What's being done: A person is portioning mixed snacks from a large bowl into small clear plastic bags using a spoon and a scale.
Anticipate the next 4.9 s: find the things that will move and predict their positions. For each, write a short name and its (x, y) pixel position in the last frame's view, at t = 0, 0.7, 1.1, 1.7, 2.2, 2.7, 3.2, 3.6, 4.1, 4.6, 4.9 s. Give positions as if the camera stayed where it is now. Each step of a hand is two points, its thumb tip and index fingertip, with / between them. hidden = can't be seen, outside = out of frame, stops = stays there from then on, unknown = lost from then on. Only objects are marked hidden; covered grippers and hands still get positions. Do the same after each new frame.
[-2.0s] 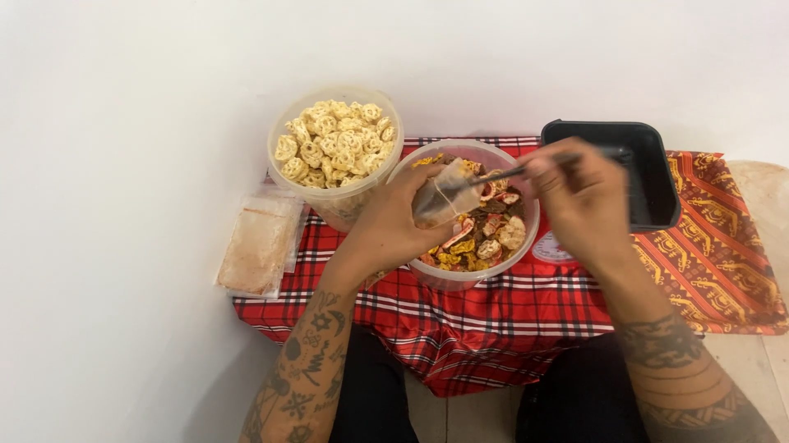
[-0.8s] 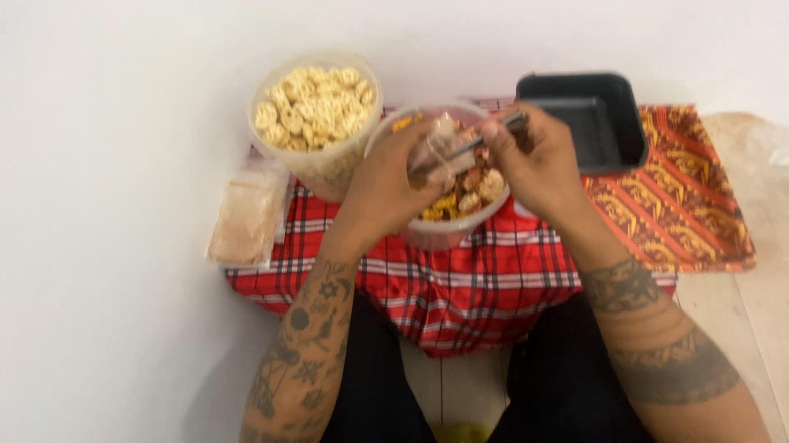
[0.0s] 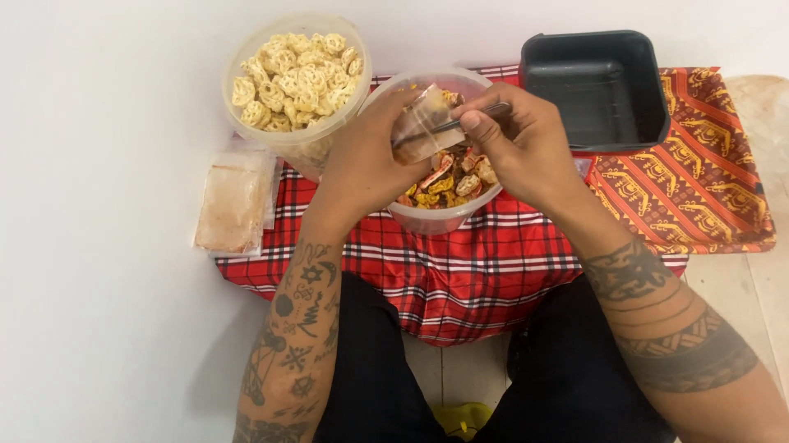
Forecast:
small clear plastic snack bag: (423, 130) (436, 135) (439, 129) (405, 125) (398, 125) (401, 124) (406, 125) (406, 128) (404, 127) (408, 131) (411, 138)
metal spoon: (451, 126) (467, 115) (478, 110) (517, 73) (496, 105) (489, 118) (486, 117) (482, 121) (485, 128) (474, 133) (466, 138)
left hand: (425, 165)/(416, 92) (438, 167)/(435, 100) (440, 168)/(431, 98) (418, 157)/(400, 101) (411, 154)/(384, 101) (418, 157)/(388, 102) (422, 159)/(396, 105) (419, 161)/(397, 102) (413, 160)/(393, 107) (420, 161)/(395, 111) (422, 168)/(402, 112)
right hand: (462, 121)/(461, 117) (492, 94)/(488, 102) (510, 77)/(494, 91) (594, 41)/(557, 54) (514, 85)/(506, 90) (500, 92)/(502, 98) (510, 89)/(506, 100) (499, 91)/(498, 104) (513, 89)/(512, 104) (491, 109)/(492, 115) (476, 116)/(474, 127)

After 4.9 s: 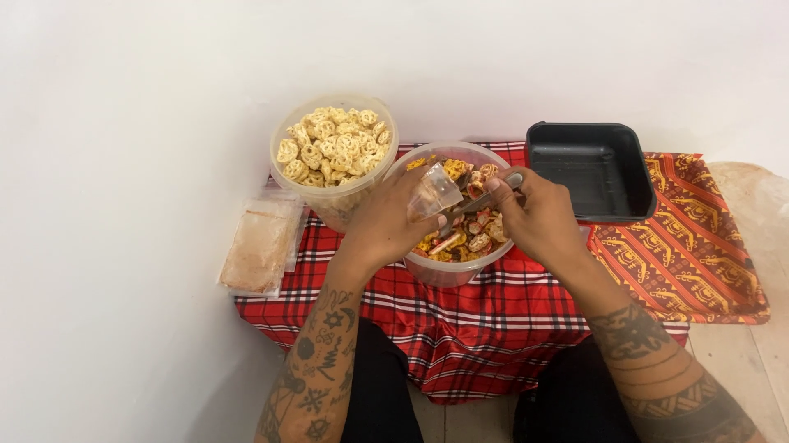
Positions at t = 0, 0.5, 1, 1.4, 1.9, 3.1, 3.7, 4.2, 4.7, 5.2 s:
small clear plastic snack bag: (432, 196) (429, 193) (431, 193) (432, 199) (450, 213) (449, 207) (442, 199) (435, 200) (444, 207) (433, 198)
metal spoon: (481, 199) (516, 177) (472, 209) (513, 186) (522, 181) (521, 172) (508, 176) (506, 167) (492, 190) (518, 164)
left hand: (441, 223)/(424, 173) (444, 223)/(420, 174) (443, 221)/(420, 174) (446, 228)/(429, 176) (458, 246)/(450, 193) (456, 241)/(451, 174) (459, 229)/(451, 174) (462, 230)/(447, 171) (463, 235)/(447, 179) (456, 225)/(432, 177)
right hand: (491, 181)/(488, 190) (560, 151)/(541, 155) (487, 189)/(482, 200) (548, 158)/(534, 166) (567, 153)/(550, 159) (561, 159)/(545, 157) (545, 159)/(526, 164) (547, 145)/(525, 152) (519, 177)/(503, 180) (576, 150)/(544, 155)

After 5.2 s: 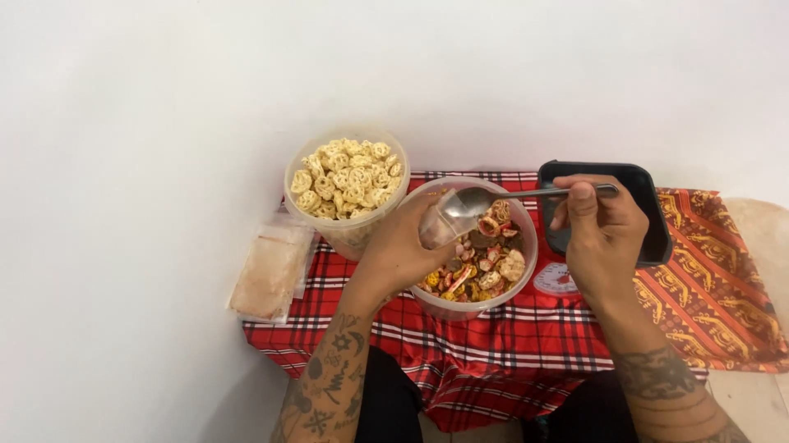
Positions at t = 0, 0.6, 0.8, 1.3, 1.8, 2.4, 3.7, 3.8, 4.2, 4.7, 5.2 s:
small clear plastic snack bag: (444, 223) (446, 230) (444, 227) (433, 219) (440, 223) (443, 225) (458, 235) (465, 238) (460, 247) (440, 277) (445, 278)
metal spoon: (528, 193) (534, 197) (551, 188) (533, 205) (525, 214) (511, 225) (553, 211) (534, 221) (566, 212) (548, 230) (542, 235)
left hand: (465, 251)/(443, 202) (462, 257)/(447, 203) (455, 259)/(439, 206) (450, 253)/(429, 202) (454, 256)/(435, 205) (453, 256)/(434, 207) (454, 265)/(444, 205) (469, 267)/(465, 214) (482, 284)/(471, 221) (468, 265)/(496, 225) (471, 254)/(491, 243)
right hand: (585, 182)/(554, 185) (597, 179)/(559, 183) (631, 174)/(587, 176) (549, 192)/(539, 194) (546, 193)/(540, 201) (532, 209)/(532, 207) (591, 190)/(583, 188) (569, 201)/(561, 196) (622, 211)/(612, 203) (594, 225)/(587, 219) (584, 217)/(578, 222)

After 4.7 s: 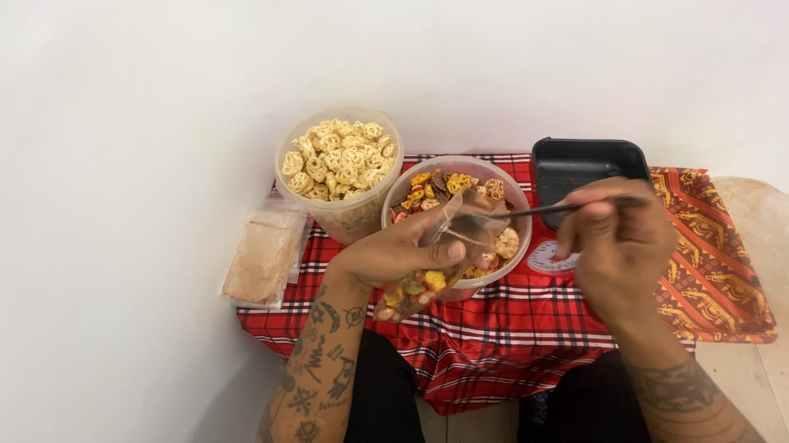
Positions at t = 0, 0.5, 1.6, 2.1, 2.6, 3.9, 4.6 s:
metal spoon: (542, 210) (536, 217) (542, 205) (540, 209) (512, 220) (510, 221) (498, 221)
left hand: (462, 248)/(489, 208) (464, 237)/(484, 226) (460, 228)/(481, 231) (461, 227)/(483, 214) (464, 232)/(490, 228) (458, 228)/(473, 242) (440, 220)/(471, 227)
right hand: (589, 204)/(581, 199) (579, 196)/(572, 202) (586, 203)/(579, 198) (591, 197)/(580, 195) (558, 205)/(539, 208) (548, 208)/(527, 213) (539, 199)/(517, 209)

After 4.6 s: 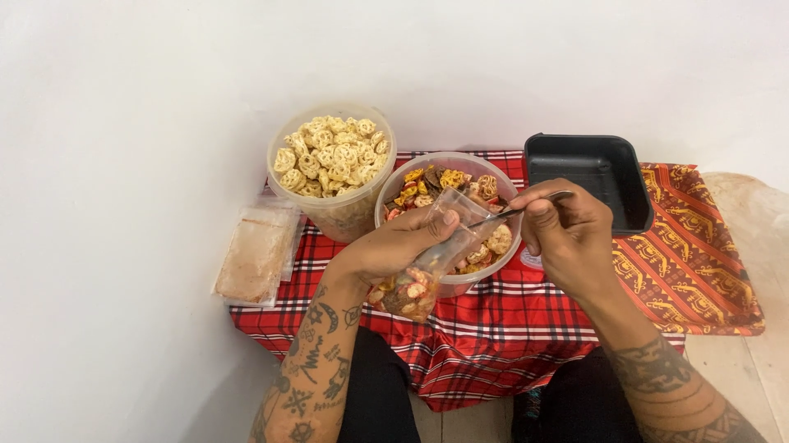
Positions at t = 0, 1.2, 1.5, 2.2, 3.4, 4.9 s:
small clear plastic snack bag: (432, 260) (438, 267) (429, 259) (427, 260) (462, 217) (396, 209)
metal spoon: (493, 218) (501, 218) (496, 214) (501, 211) (498, 197) (498, 197)
left hand: (436, 217)/(467, 224) (470, 233)/(487, 224) (469, 247)/(479, 216) (463, 246)/(475, 217) (467, 255)/(442, 179) (432, 212)/(406, 186)
right hand: (535, 195)/(512, 205) (533, 180)/(513, 197) (530, 189)/(510, 195) (547, 191)/(526, 193) (531, 176)/(516, 179) (533, 174)/(524, 178)

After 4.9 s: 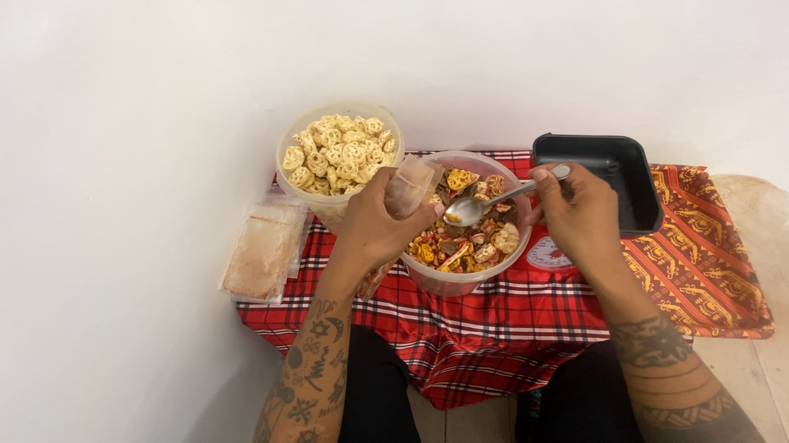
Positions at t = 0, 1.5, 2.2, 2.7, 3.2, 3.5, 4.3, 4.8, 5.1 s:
small clear plastic snack bag: (403, 207) (436, 223) (427, 248) (432, 248) (429, 248) (400, 208) (396, 197) (462, 201) (498, 190)
metal spoon: (505, 196) (562, 172) (487, 220) (474, 232) (478, 231) (570, 160) (450, 255) stops
left hand: (439, 210)/(413, 183) (433, 259)/(429, 198) (449, 268)/(467, 222) (448, 273)/(465, 225) (451, 267)/(467, 226) (434, 210)/(417, 164) (390, 175)/(394, 147) (420, 181)/(461, 135) (461, 173)/(499, 161)
right hand: (542, 172)/(533, 177) (614, 147)/(595, 152) (520, 202)/(507, 207) (506, 219)/(493, 221) (499, 217)/(489, 220) (619, 157)/(610, 160) (469, 274)/(457, 253) (498, 205)/(474, 217) (530, 178)/(508, 191)

